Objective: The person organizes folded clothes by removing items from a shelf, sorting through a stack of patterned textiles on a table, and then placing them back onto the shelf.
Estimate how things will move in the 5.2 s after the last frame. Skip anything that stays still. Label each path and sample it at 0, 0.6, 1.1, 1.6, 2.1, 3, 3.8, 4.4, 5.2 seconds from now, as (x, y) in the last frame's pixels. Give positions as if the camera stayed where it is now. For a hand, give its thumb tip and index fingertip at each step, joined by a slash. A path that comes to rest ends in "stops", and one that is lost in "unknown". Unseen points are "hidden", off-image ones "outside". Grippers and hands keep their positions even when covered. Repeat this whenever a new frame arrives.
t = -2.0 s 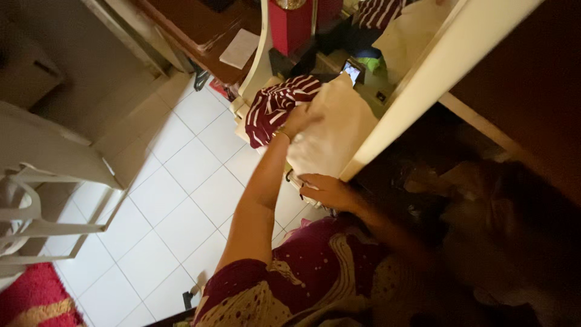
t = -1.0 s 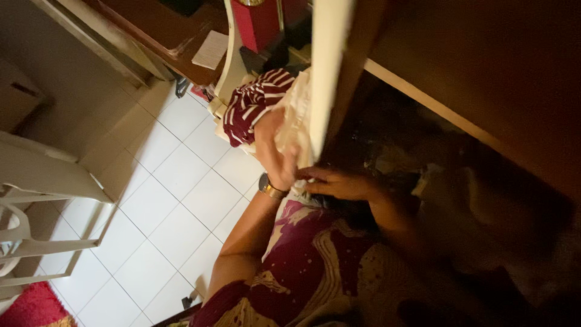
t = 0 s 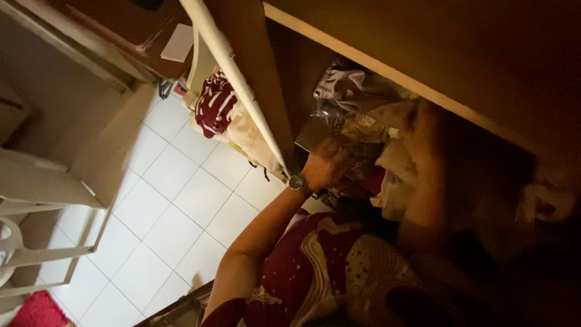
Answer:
crumpled beige garment: (407, 159) (435, 186) (436, 184) (436, 189) (440, 187) (430, 182) stops
left hand: (347, 165)/(348, 151) (405, 180)/(446, 154) (427, 130)/(461, 102) (439, 145)/(472, 121) (442, 152)/(481, 137) (336, 174)/(367, 143) (298, 130)/(355, 140) (310, 134)/(359, 145) (339, 191)/(344, 197)
right hand: (390, 121)/(403, 100) (438, 181)/(462, 135) (445, 182)/(505, 136) (489, 159)/(506, 149) (454, 162)/(487, 139) (361, 148)/(398, 136) (307, 165)/(322, 163) (292, 177)/(295, 169) (304, 198)/(310, 196)

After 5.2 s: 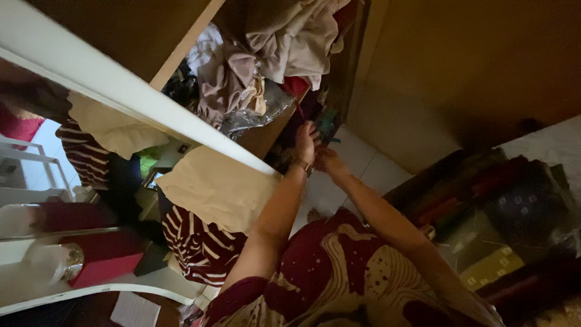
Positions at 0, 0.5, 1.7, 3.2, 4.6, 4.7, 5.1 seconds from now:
crumpled beige garment: (295, 38) (295, 38) (307, 7) (306, 43) stops
left hand: (307, 120)/(312, 120) (310, 104)/(312, 107) (282, 37)/(272, 14) (406, 138)/(396, 113) (513, 315)/(547, 286) (530, 308)/(557, 278) outside
right hand: (315, 152)/(312, 150) (315, 143)/(310, 139) (316, 48)/(319, 45) (395, 111)/(364, 106) (516, 299)/(508, 259) (525, 304)/(499, 259) outside/(567, 312)

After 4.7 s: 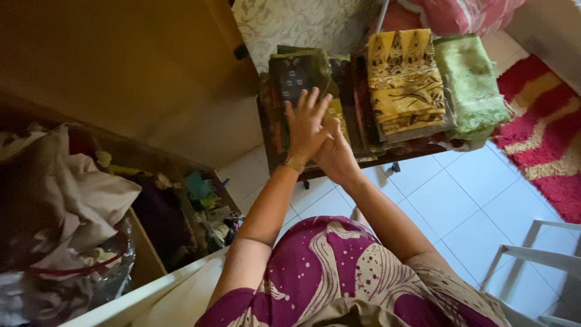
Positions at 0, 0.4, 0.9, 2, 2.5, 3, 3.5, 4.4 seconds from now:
yellow patterned batik cloth: (406, 82) (406, 82) (406, 82) (405, 71) (404, 73) (384, 83) (371, 85) (388, 75)
left hand: (339, 121)/(328, 94) (384, 131)/(382, 104) (372, 83)/(358, 74) (428, 67)/(408, 65) (418, 68)/(412, 67) (361, 59)/(352, 66) (396, 81)/(384, 83) (316, 63)/(319, 49)
right hand: (337, 123)/(306, 123) (389, 103)/(358, 96) (394, 97)/(379, 88) (418, 89)/(423, 73) (433, 90)/(428, 81) (414, 96)/(440, 70) (411, 88)/(435, 79) (465, 48)/(467, 32)

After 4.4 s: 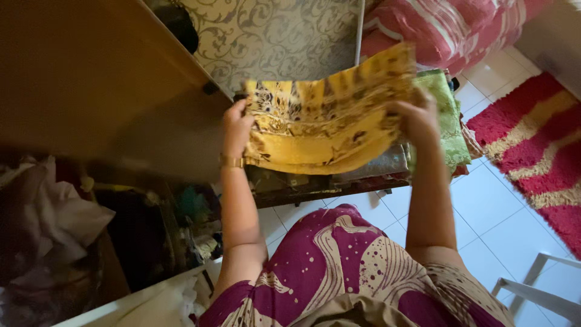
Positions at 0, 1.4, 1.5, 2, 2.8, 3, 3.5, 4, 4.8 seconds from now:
yellow patterned batik cloth: (329, 123) (339, 130) (340, 128) (337, 130) (334, 132) (332, 133) (329, 129) (330, 130) (320, 118)
left hand: (253, 115)/(256, 101) (381, 126)/(374, 113) (368, 122)/(365, 109) (314, 113)/(311, 93) (407, 170)/(399, 131) (401, 149)/(399, 132) (338, 106)/(358, 110) (321, 106)/(340, 105) (221, 91)/(241, 58)
right hand: (391, 105)/(396, 88) (399, 128)/(390, 127) (394, 132)/(398, 126) (391, 125)/(396, 131) (413, 144)/(412, 140) (403, 142)/(403, 138) (382, 141)/(387, 112) (381, 123)/(414, 103) (438, 67)/(440, 45)

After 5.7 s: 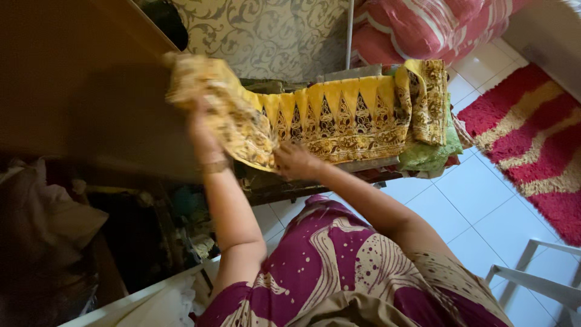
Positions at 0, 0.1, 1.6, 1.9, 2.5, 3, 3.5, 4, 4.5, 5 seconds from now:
yellow patterned batik cloth: (318, 120) (334, 121) (343, 118) (348, 117) (389, 112) (380, 118) (378, 114) (382, 115) (377, 115) (376, 117)
left hand: (200, 97)/(207, 80) (279, 104)/(283, 89) (287, 122)/(279, 107) (351, 137)/(340, 112) (391, 97)/(390, 87) (320, 114)/(310, 105) (321, 119)/(308, 116) (319, 125)/(315, 123) (308, 114)/(307, 97) (354, 118)/(349, 96)
right hand: (278, 166)/(277, 149) (271, 180)/(265, 158) (424, 126)/(449, 118) (430, 128)/(437, 124) (457, 121)/(480, 99) (403, 110)/(423, 107) (425, 105)/(454, 79) (356, 117)/(366, 97) (343, 114)/(351, 97) (362, 107)/(350, 114)

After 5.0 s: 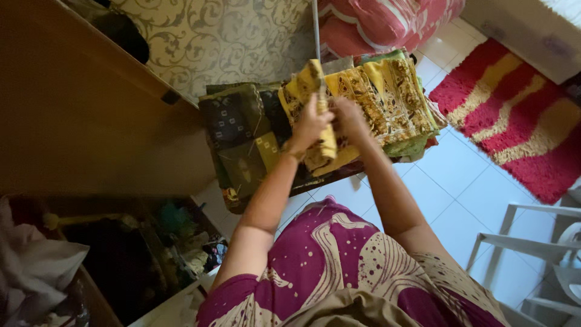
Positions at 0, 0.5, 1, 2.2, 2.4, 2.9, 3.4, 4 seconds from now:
yellow patterned batik cloth: (354, 111) (359, 109) (360, 106) (324, 124) (321, 124) (341, 112) (345, 119) (344, 121)
left hand: (332, 114)/(325, 93) (311, 116)/(308, 109) (319, 128)/(310, 121) (286, 114)/(282, 103) (279, 117)/(277, 109) (362, 111)/(353, 91) (359, 140)/(352, 114) (335, 124)/(331, 122)
right hand: (339, 103)/(328, 110) (348, 115)/(347, 94) (352, 108)/(367, 87) (312, 132)/(331, 116) (318, 126)/(326, 105) (377, 99)/(360, 104) (357, 114)/(376, 97) (329, 99)/(326, 97)

